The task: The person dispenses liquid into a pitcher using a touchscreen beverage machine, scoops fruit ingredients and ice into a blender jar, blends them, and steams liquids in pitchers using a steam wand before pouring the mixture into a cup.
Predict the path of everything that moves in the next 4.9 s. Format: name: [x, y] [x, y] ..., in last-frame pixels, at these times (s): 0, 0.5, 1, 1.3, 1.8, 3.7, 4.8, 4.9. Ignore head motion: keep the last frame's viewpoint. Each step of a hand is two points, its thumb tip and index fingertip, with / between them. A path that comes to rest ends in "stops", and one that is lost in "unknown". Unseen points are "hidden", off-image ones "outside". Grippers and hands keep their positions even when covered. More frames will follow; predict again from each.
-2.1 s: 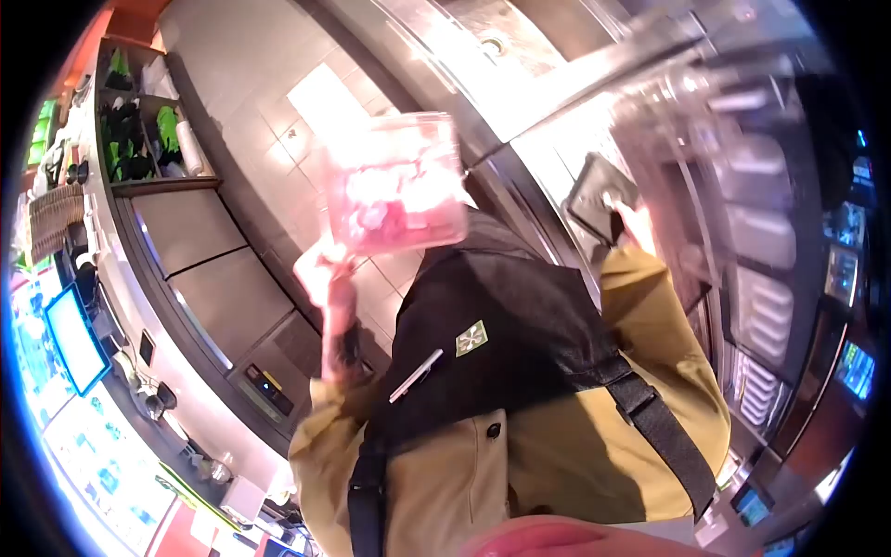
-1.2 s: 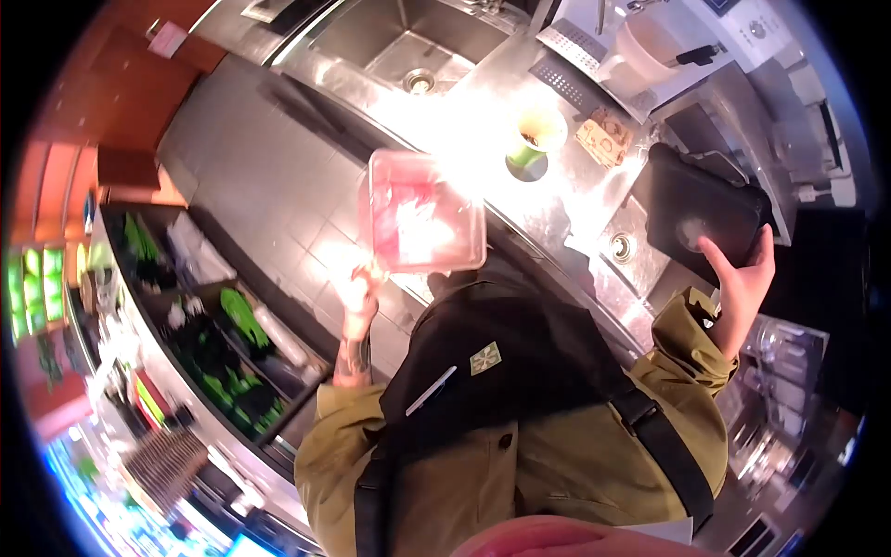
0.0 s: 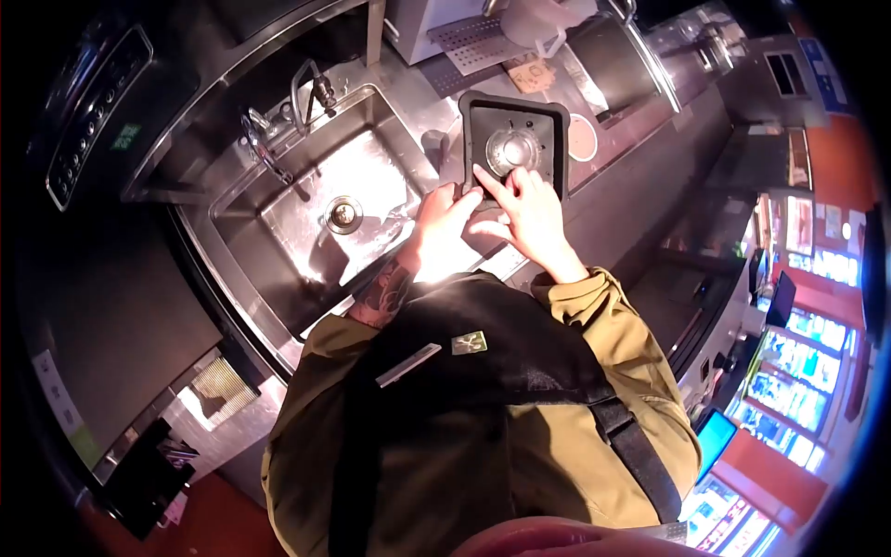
clear square blender jar with pink fruit: [507, 170] [501, 182] [503, 180] [513, 177] [522, 190] hidden hidden hidden
black square blender lid: [515, 149] [505, 164] [507, 161] [515, 160] [523, 175] hidden hidden hidden
left hand: [474, 187]/[469, 202] [461, 198]/[457, 216] [464, 193]/[465, 209] [486, 204]/[483, 217] [318, 2]/outside unknown
right hand: [477, 229]/[481, 169] [496, 87]/[515, 106] [574, 106]/[602, 51] [563, 214]/[619, 174] [515, 238]/[529, 220] unknown

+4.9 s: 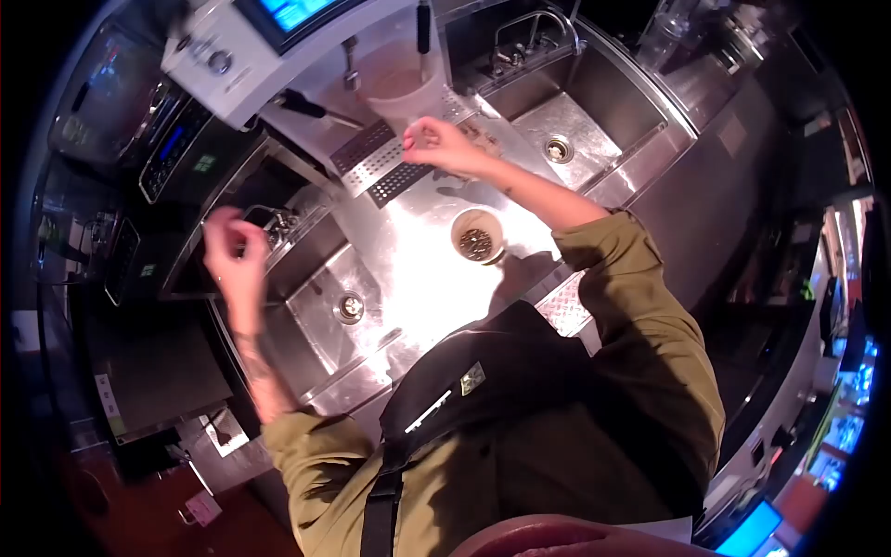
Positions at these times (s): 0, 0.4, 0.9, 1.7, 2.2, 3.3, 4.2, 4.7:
translucent plastic pitcher: [401, 82] [452, 74] [508, 65] [553, 140] [551, 189] [527, 212] [510, 206] [512, 197]
green paper cup: [476, 237] [477, 237] [475, 243] [466, 198] [494, 199] [489, 224] stops
left hand: [254, 224]/[237, 208] [519, 273]/[463, 230] [506, 251]/[464, 229] [492, 212]/[456, 184] [499, 224]/[482, 176] [504, 245]/[475, 203] [504, 250]/[470, 210] [500, 252]/[469, 212]
right hand: [403, 159]/[406, 140] [478, 99]/[511, 84] [532, 89]/[552, 75] [587, 170]/[611, 145] [599, 218]/[624, 176] [589, 234]/[610, 187] [564, 219]/[574, 188] [556, 210]/[553, 191]

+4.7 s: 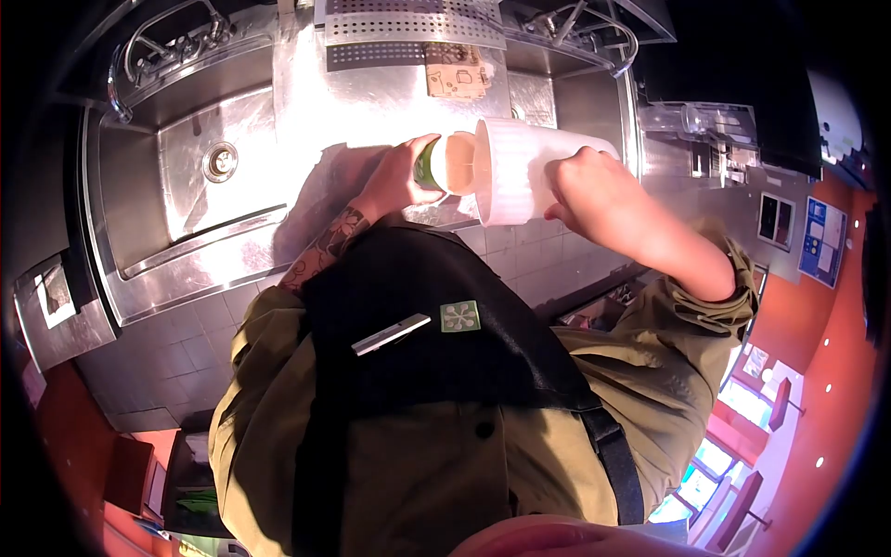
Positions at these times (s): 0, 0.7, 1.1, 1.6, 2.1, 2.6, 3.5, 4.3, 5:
translucent plastic pitcher: [536, 173] [522, 194] [569, 162] [588, 164] [671, 228] [700, 244] [747, 173] [750, 163] [750, 161]
left hand: [442, 193]/[437, 135] [455, 193]/[453, 133] [453, 189]/[441, 142] [537, 217]/[535, 210] [666, 233]/[660, 235] [695, 247]/[691, 256] [744, 175]/[741, 179] stops
right hand: [560, 211]/[569, 193] [535, 245]/[578, 250] [559, 202]/[589, 216] [581, 191]/[600, 207] [659, 238]/[658, 237] [695, 258]/[695, 258] [754, 201]/[756, 201] [769, 193]/[773, 192] [769, 195]/[771, 193]

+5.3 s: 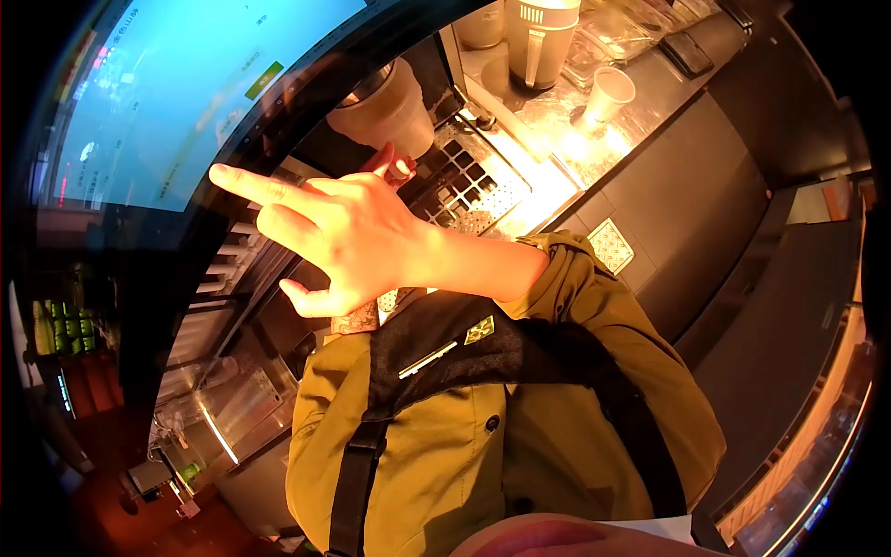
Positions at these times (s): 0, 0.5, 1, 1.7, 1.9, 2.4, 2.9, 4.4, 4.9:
left hand: [379, 192]/[393, 199] [376, 191]/[391, 197] [377, 193]/[391, 198] [378, 192]/[392, 197] [378, 191]/[392, 197] [381, 188]/[394, 193] [379, 183]/[393, 187] [394, 161]/[413, 174] [390, 174]/[408, 187]
right hand: [307, 271]/[299, 228] [297, 254]/[303, 201] [294, 253]/[300, 198] [294, 247]/[297, 200] [294, 248]/[298, 200] [301, 270]/[307, 235] [295, 257]/[299, 224] [315, 138]/[314, 98] [298, 296]/[296, 262]

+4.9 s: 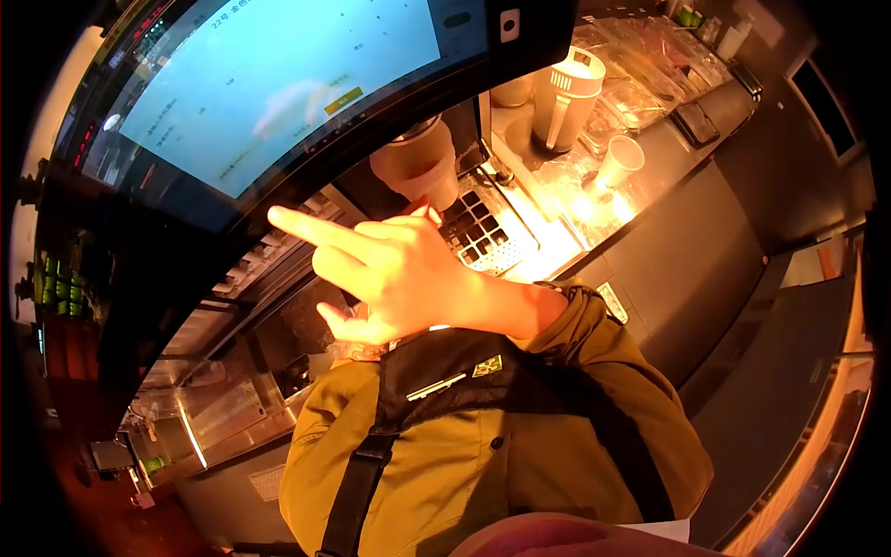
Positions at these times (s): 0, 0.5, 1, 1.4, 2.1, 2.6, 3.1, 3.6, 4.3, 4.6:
translucent plastic pitcher: [416, 164] [427, 146] [416, 175] [400, 261] [353, 373] [347, 403] [323, 454] [238, 518] [171, 486] [149, 456]
left hand: [417, 213]/[431, 228] [421, 207]/[434, 223] [423, 213]/[432, 235] [414, 301]/[432, 318] [369, 408]/[385, 419] [371, 430]/[390, 435] [353, 471]/[366, 467] [253, 525]/[256, 522] [180, 497]/[185, 496] [155, 464]/[162, 469]
right hand: [338, 302]/[345, 270] [344, 243]/[360, 206] [413, 97]/[441, 57] [369, 149]/[358, 101] [283, 236]/[272, 126] [303, 215]/[291, 106] [322, 370]/[332, 361] [249, 501]/[238, 489] [170, 485]/[167, 473] [157, 467]/[155, 460]

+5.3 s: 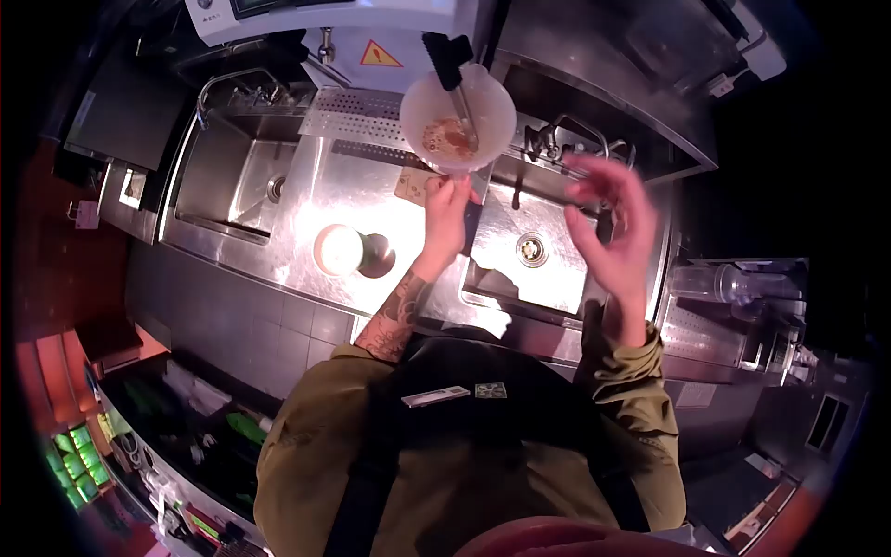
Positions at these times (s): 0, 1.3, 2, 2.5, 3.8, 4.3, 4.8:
translucent plastic pitcher: [457, 120] [367, 96] [365, 106] [378, 114] [379, 105] stops
left hand: [465, 180]/[473, 201] [357, 153]/[357, 179] [356, 166]/[355, 185] [355, 163]/[355, 187] [348, 154]/[347, 182] stops
right hand: [567, 210]/[583, 163] [262, 74]/[266, 28] [281, 80]/[288, 36] [380, 144]/[399, 106] [428, 205]/[443, 201] [421, 202]/[434, 219] [420, 206]/[431, 205]

